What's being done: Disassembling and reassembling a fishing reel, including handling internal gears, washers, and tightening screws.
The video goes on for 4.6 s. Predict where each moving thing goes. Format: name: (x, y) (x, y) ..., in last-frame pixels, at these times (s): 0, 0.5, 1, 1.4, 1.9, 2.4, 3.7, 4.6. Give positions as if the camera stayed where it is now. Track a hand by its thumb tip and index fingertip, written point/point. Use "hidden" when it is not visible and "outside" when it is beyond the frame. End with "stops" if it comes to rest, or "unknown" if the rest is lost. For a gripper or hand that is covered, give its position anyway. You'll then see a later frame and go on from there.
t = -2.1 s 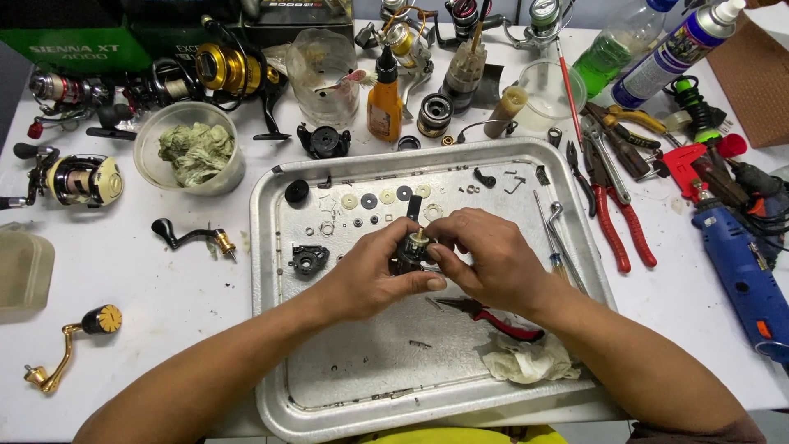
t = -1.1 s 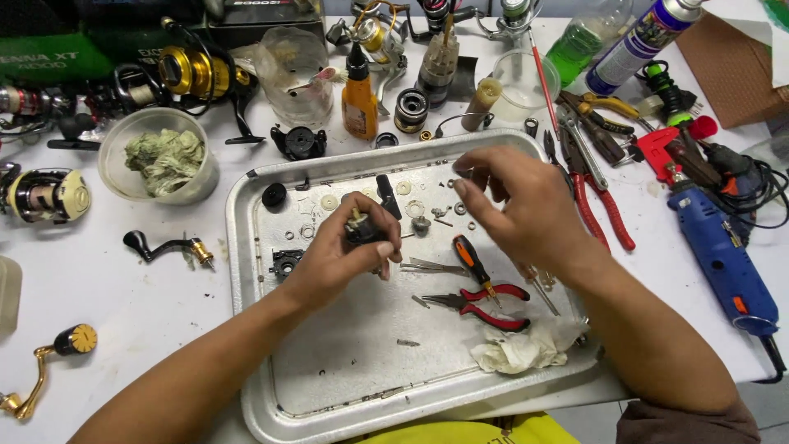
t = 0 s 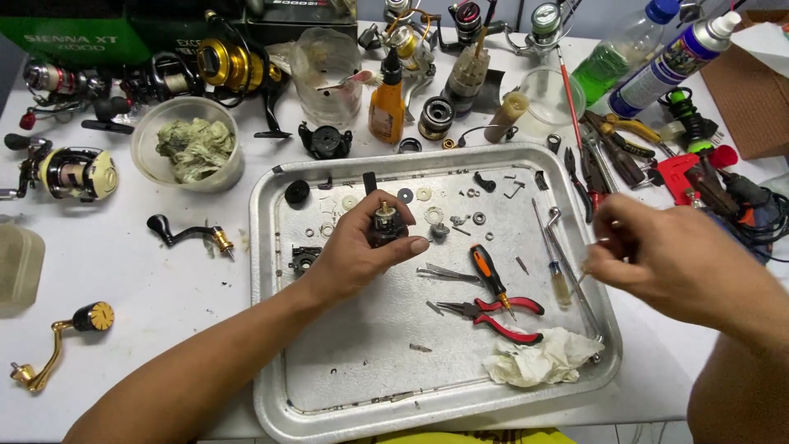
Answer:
screwdriver with translucent red handle: (592, 265) (486, 227) (475, 264) (477, 272) (468, 273) (437, 263) stops
left hand: (423, 243)/(410, 226) (405, 230)/(399, 214) (413, 238)/(398, 214) (414, 239)/(404, 212) (415, 236)/(400, 217) (409, 225)/(397, 214) stops
right hand: (584, 266)/(597, 242) (531, 243)/(495, 218) (478, 280)/(471, 257) (479, 287)/(465, 255) (470, 291)/(457, 254) (448, 296)/(438, 255) (445, 296)/(434, 258) (440, 297)/(434, 257)

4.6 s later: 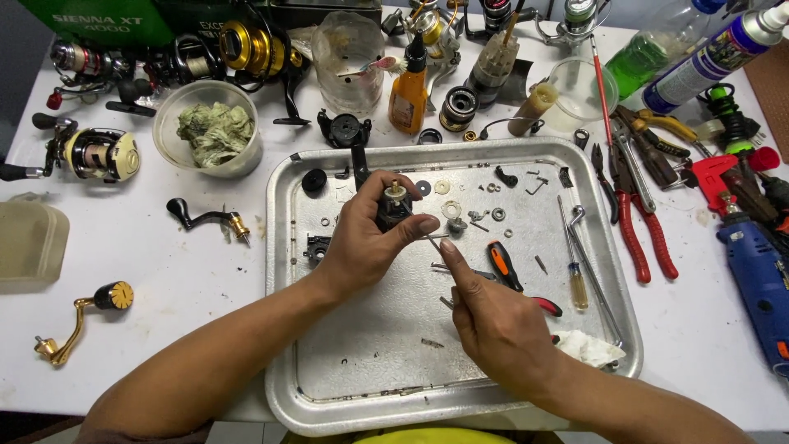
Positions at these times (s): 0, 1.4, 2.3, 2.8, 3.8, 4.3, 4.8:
black fishing reel body: (392, 208) (411, 241) (407, 224) (418, 232) (426, 222) (418, 214) (411, 211)
screwdriver with translucent red handle: (452, 259) (490, 263) (471, 295) (488, 270) (474, 268) (463, 262) (455, 253)
small round bearing with white bushing: (394, 194) (423, 231) (421, 220) (430, 219) (432, 208) (425, 203) (418, 198)
left hand: (433, 221)/(419, 201) (440, 267)/(443, 231) (432, 238)/(421, 210) (444, 263)/(434, 217) (448, 245)/(432, 209) (441, 230)/(444, 195) (434, 221)/(432, 185)
right hand: (456, 293)/(452, 252) (497, 281)/(482, 260) (476, 306)/(474, 296) (484, 281)/(474, 262) (468, 275)/(452, 275) (457, 270)/(437, 248) (448, 260)/(423, 239)

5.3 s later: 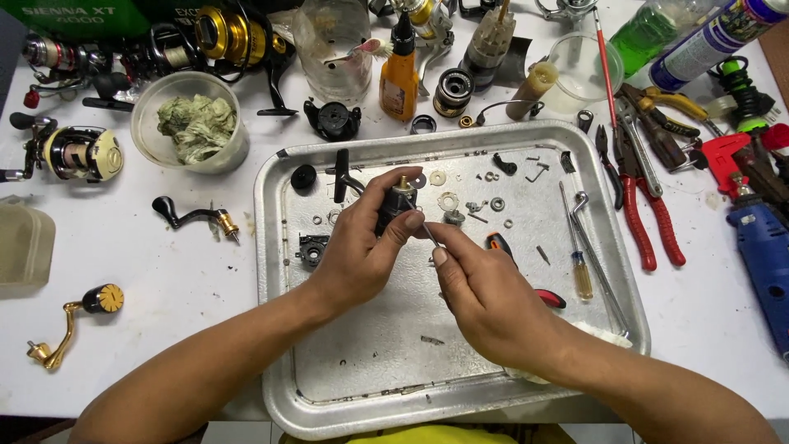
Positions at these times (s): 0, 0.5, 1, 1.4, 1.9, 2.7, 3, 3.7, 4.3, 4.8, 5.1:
black fishing reel body: (396, 205) (396, 204) (392, 202) (398, 201) (389, 225) (411, 244) (410, 244) (415, 245) (417, 248) (417, 254) (419, 259)
screwdriver with translucent red handle: (439, 249) (434, 245) (429, 243) (433, 242) (439, 312) (464, 330) stops
small round bearing with white bushing: (403, 190) (402, 188) (399, 186) (403, 183) (403, 211) (429, 242) (425, 242) (433, 241) (434, 243) (435, 249) (439, 256)
left hand: (420, 216)/(420, 174) (416, 215)/(418, 175) (414, 212)/(415, 176) (419, 214)/(419, 167) (427, 239)/(407, 202) (433, 261)/(432, 227) (428, 259)/(429, 210) (434, 260)/(434, 224) (432, 259)/(429, 236) (434, 262)/(426, 246) (432, 268)/(426, 251)
right hand: (435, 253)/(409, 228) (430, 251)/(431, 274) (424, 247)/(414, 268) (429, 247)/(419, 266) (439, 322)/(450, 313) (440, 244)/(438, 244) (437, 255)/(432, 230) (441, 252)/(440, 233) (438, 257)/(440, 237) (438, 262)/(442, 244) (434, 266)/(440, 246)

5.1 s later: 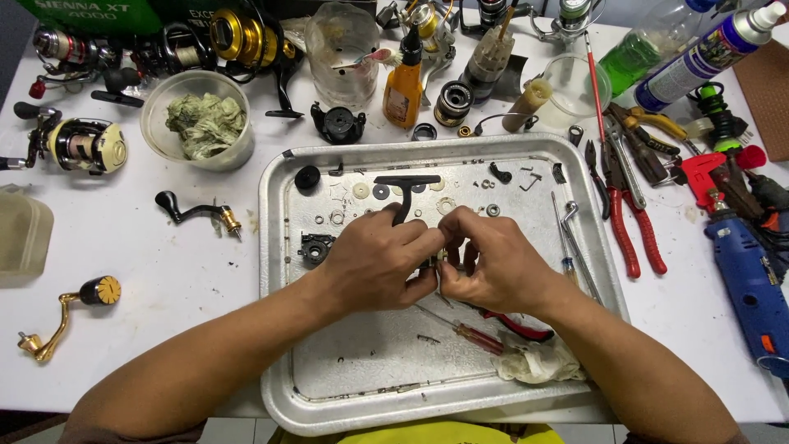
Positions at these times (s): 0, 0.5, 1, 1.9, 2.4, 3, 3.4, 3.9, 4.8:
black fishing reel body: (420, 259) (418, 262) (407, 251) (413, 252) (395, 233) (397, 235) (401, 243) (393, 228) (366, 297)
small round bearing with white bushing: (440, 257) (441, 259) (493, 240) (451, 242) (436, 230) (440, 238) (443, 242) (457, 219) (448, 228)
left hand: (433, 268)/(428, 252) (432, 266)/(428, 250) (422, 259)/(418, 243) (442, 263)/(446, 236) (431, 237)/(431, 232) (434, 241)/(439, 241) (437, 249)/(439, 248) (419, 248)/(413, 211) (366, 314)/(382, 284)
right hand: (435, 266)/(441, 248) (440, 267)/(445, 250) (462, 241)/(463, 237) (496, 190)/(449, 177) (444, 243)/(435, 231) (446, 241)/(440, 240) (446, 245)/(438, 246) (467, 217)/(458, 215) (455, 232)/(453, 224)

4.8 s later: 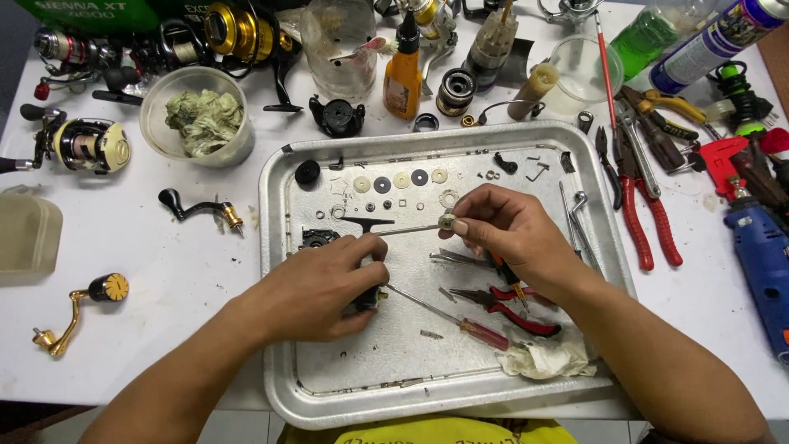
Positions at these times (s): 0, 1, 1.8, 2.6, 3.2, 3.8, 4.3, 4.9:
black fishing reel body: (365, 294) (362, 293) (366, 273) stops
small round bearing with white bushing: (448, 222) (455, 210) (455, 204) (433, 218) (407, 193) (403, 199) (401, 207) (397, 210)
left hand: (365, 311)/(381, 281) (390, 315)/(396, 271) (434, 217)/(439, 196) (423, 229)/(432, 219) (404, 200)/(398, 195) (400, 208)/(384, 204) (396, 215)/(381, 212) (393, 219)/(383, 218)
right hand: (454, 227)/(453, 219) (462, 212)/(460, 205) (463, 205)/(464, 199) (442, 222)/(438, 215) (507, 187)/(508, 171) (528, 290)/(542, 279) (570, 351)/(577, 354) (639, 240)/(674, 187)

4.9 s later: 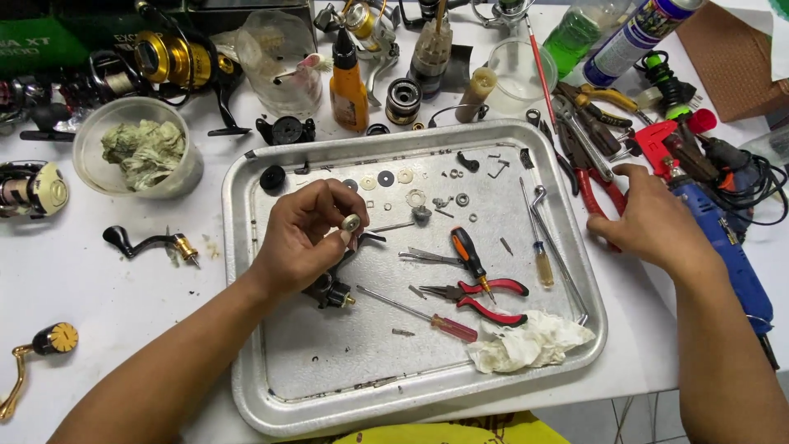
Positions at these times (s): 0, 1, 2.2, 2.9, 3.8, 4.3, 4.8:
small round bearing with white bushing: (350, 223) (356, 207) (337, 192) (328, 187) hidden hidden (375, 265)
large red-handled combination pliers: (589, 179) (464, 269) (471, 276) (411, 270) (432, 271) stops
left hand: (347, 232)/(336, 233) (360, 218)/(366, 192) (341, 202)/(345, 181) (334, 196)/(337, 172) (379, 276)/(384, 267) (384, 276)/(391, 268) (371, 278)/(377, 263)
right hand: (590, 226)/(616, 173) (486, 309)/(469, 283) (492, 318)/(494, 260) (445, 310)/(417, 263) (444, 286)/(432, 252) (472, 268)/(463, 249) (465, 277)/(451, 249)

